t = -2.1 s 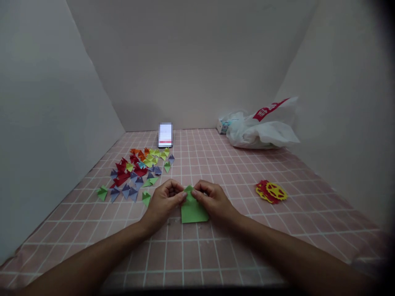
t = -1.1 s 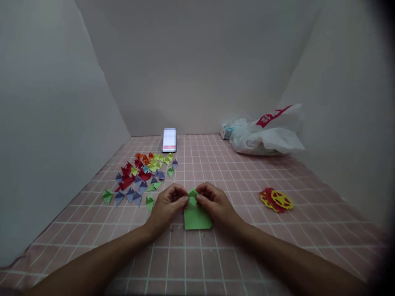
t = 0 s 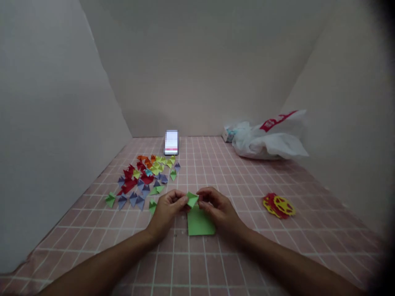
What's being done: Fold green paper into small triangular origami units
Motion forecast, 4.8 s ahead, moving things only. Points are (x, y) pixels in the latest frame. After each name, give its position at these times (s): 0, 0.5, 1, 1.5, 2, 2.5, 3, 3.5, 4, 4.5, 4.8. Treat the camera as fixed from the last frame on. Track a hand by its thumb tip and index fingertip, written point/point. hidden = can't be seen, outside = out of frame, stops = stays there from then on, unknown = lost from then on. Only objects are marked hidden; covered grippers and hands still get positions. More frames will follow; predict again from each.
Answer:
small folded green origami paper: (192, 200) (193, 203) (194, 204) (196, 206) (197, 208) (198, 207) (197, 208) stops
left hand: (190, 199)/(187, 201) (193, 201)/(190, 203) (193, 201)/(191, 203) (195, 205)/(193, 205) (197, 208)/(196, 207) (198, 208)/(195, 204) (197, 211)/(195, 206) stops
right hand: (199, 205)/(197, 197) (199, 206)/(196, 207) (199, 208)/(195, 209) (200, 206)/(198, 211) (201, 207)/(201, 212) (202, 206)/(203, 211) (202, 208)/(203, 213) (201, 208)/(202, 211) (202, 210)/(202, 215) stops

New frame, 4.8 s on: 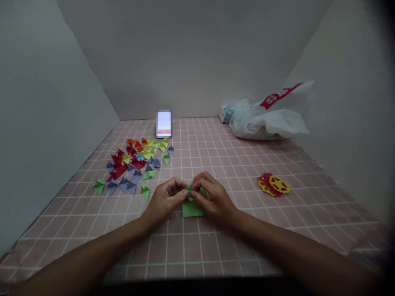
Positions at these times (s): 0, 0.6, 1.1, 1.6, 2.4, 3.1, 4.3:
right hand: (193, 191)/(196, 196) (193, 190)/(197, 196) (194, 190)/(196, 193) (196, 187)/(195, 186) (195, 190)/(196, 194) (197, 192)/(188, 193) (194, 191)/(196, 194)

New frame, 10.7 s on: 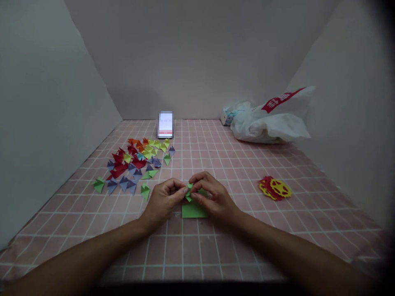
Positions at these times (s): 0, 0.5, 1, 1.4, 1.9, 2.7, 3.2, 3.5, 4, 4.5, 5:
left hand: (190, 189)/(188, 191) (192, 191)/(188, 194) (193, 192)/(191, 192) (194, 196)/(191, 190) (193, 195)/(192, 190) (193, 197)/(190, 191) (192, 198)/(191, 191) (193, 198)/(191, 192) (194, 199)/(191, 192) (194, 199)/(191, 193) (192, 196)/(189, 191)

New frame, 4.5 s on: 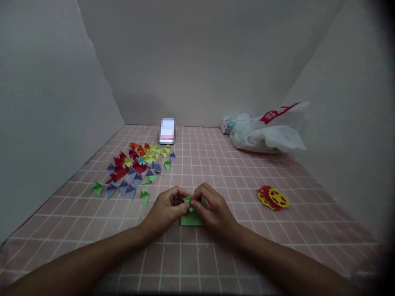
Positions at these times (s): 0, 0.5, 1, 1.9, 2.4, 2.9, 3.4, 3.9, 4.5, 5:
left hand: (194, 206)/(191, 199) (192, 203)/(189, 198) (192, 202)/(190, 197) (193, 203)/(190, 196) (192, 203)/(190, 197) (192, 201)/(188, 199) (191, 200)/(187, 197) (190, 198)/(184, 196) (192, 199)/(186, 197) (192, 197)/(186, 201)
right hand: (193, 200)/(197, 207) (194, 198)/(196, 200) (194, 198)/(196, 202) (195, 198)/(197, 203) (194, 198)/(197, 203) (194, 199)/(196, 203) (192, 199)/(195, 200) stops

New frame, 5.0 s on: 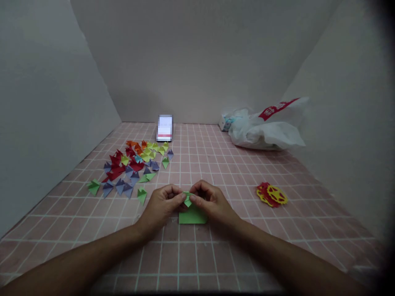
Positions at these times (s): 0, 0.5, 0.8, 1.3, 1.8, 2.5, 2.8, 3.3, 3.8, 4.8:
right hand: (190, 196)/(192, 196) (188, 199)/(191, 196) (189, 200)/(193, 195) (189, 199)/(194, 195) (188, 200)/(194, 198) (191, 195)/(195, 202) stops

